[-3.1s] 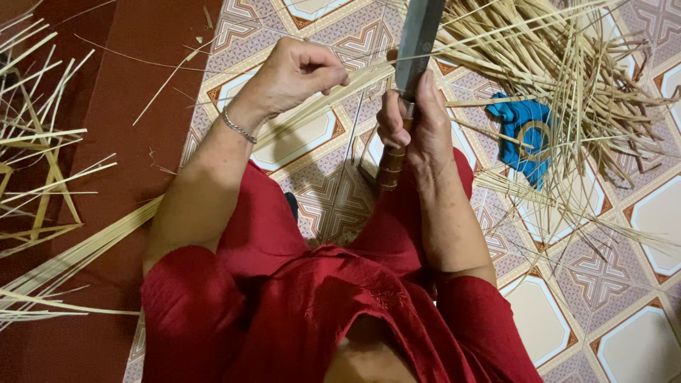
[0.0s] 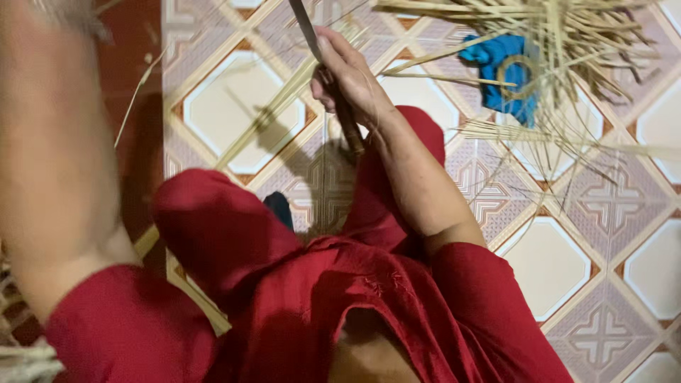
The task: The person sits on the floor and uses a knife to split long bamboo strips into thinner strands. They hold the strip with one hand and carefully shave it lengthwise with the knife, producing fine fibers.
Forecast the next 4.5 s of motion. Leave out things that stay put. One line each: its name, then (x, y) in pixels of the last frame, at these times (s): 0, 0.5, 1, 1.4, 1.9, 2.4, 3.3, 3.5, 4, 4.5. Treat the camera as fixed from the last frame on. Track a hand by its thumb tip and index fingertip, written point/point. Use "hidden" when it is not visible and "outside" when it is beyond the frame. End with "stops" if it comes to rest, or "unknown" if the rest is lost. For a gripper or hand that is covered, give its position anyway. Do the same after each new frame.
large knife with wooden handle: (323, 62) (385, 30) (474, 23) (590, 137) (671, 163) (567, 119) (506, 95) (512, 56) (490, 22) (392, 71)
long thin bamboo strip: hidden (259, 10) (352, 37) (456, 70) outside hidden hidden hidden hidden hidden
long thin bamboo strip: hidden hidden hidden hidden hidden hidden outside outside (341, 5) (349, 54)
right hand: (319, 44)/(307, 31) (394, 4)/outside (483, 15)/outside (614, 136)/(592, 103) outside (618, 106)/(591, 105) (524, 86)/(494, 79) (539, 41)/(497, 31) outside/(488, 7) (415, 47)/(365, 47)

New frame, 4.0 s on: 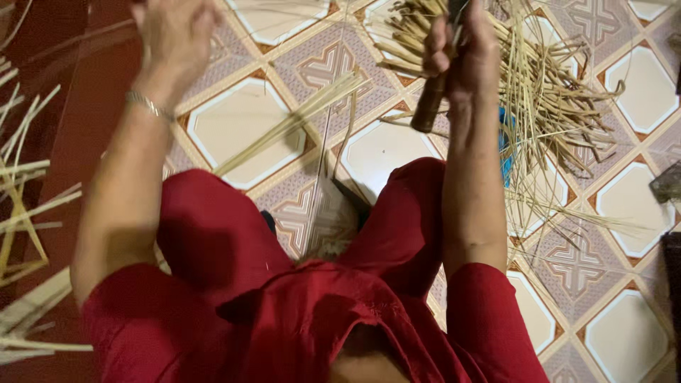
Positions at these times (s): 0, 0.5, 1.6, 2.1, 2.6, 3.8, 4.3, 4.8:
large knife with wooden handle: (452, 32) (371, 61) (382, 75) (405, 57) (400, 69) (406, 78) stops
long thin bamboo strip: (332, 15) (335, 42) (349, 56) (361, 48) (358, 60) (360, 69) stops
left hand: (205, 11)/(214, 26) (308, 25)/(298, 17) (363, 61)/(367, 50) (370, 52)/(368, 54) (371, 62)/(370, 58) (373, 64)/(374, 70) stops
right hand: outside/(451, 21) (389, 38)/(349, 41) (402, 64)/(372, 74) (429, 54)/(394, 52) (423, 57)/(379, 42) (433, 72)/(381, 61) stops

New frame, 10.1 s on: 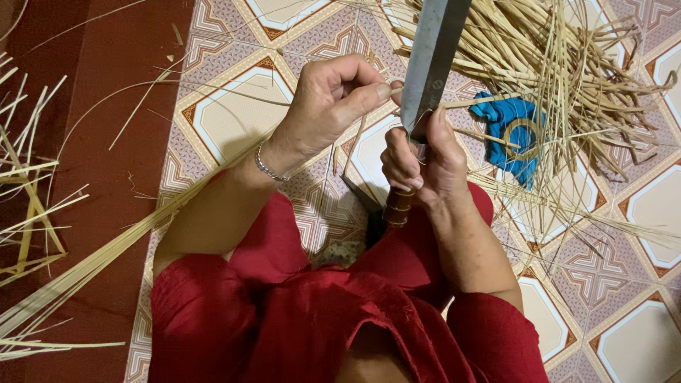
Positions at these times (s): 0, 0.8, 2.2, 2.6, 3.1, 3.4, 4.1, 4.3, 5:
left hand: (384, 90)/(384, 96) (384, 96)/(381, 100) (381, 95)/(375, 99) (382, 96)/(371, 100) (383, 100)/(374, 105) (385, 101)/(374, 105) (386, 96)/(376, 95) stops
right hand: (449, 106)/(394, 88) (446, 106)/(394, 96) (444, 98)/(396, 85) (443, 101)/(387, 95) (442, 101)/(386, 100) (438, 105)/(395, 103) (450, 98)/(393, 97) (449, 99)/(391, 101) (435, 100)/(399, 94)

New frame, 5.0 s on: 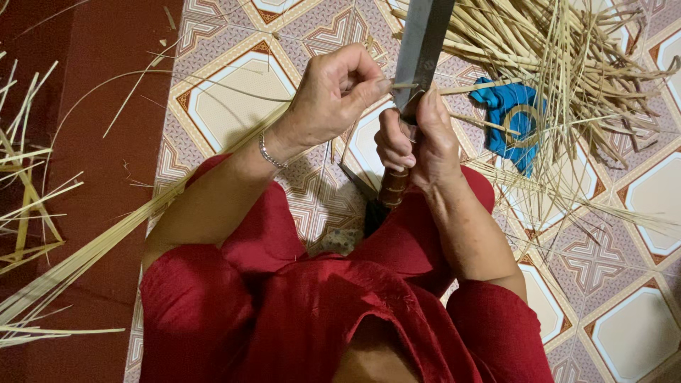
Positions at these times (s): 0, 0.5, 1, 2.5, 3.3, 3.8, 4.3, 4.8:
large knife with wooden handle: (411, 91) (398, 83) (402, 89) (529, 286) (495, 124) (490, 58) (483, 26) (416, 87)
long thin bamboo strip: (366, 88) (363, 85) (359, 84) (396, 316) (393, 200) (375, 138) (361, 103) (366, 89)
left hand: (387, 86)/(378, 85) (400, 102)/(351, 101) (378, 95)/(371, 102) (369, 294)/(395, 287) (378, 188)/(366, 176) (362, 132)/(353, 136) (350, 103)/(348, 100) (357, 90)/(348, 85)
right hand: (436, 89)/(399, 83) (421, 95)/(389, 96) (429, 86)/(396, 88) (524, 256)/(464, 292) (528, 121)/(470, 112) (527, 43)/(477, 46) (518, 11)/(479, 19) (438, 111)/(395, 81)

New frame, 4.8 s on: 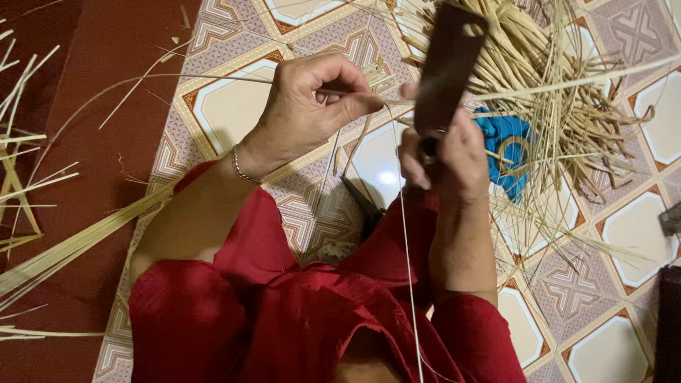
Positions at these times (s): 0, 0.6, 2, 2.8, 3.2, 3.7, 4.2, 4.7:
large knife with wooden handle: (436, 106) (436, 69) (438, 21) (401, 264) (346, 329) (483, 125) (478, 71) (495, 40)
long thin bamboo strip: (385, 103) (378, 72) (370, 8) (353, 245) (323, 294) (364, 136) (368, 94) (368, 64)
left hand: (376, 103)/(367, 97) (363, 73)/(358, 72) (338, 23)/(334, 24) (355, 241)/(341, 215) (322, 272)/(316, 267) (354, 121)/(343, 122) (345, 87)/(339, 84) (348, 62)/(345, 60)
right hand: (458, 133)/(414, 98) (464, 50)/(415, 58) (460, 15)/outside (436, 254)/(377, 262) (402, 304)/(340, 294) (512, 126)/(453, 119) (512, 57)/(463, 53) (531, 24)/(488, 22)

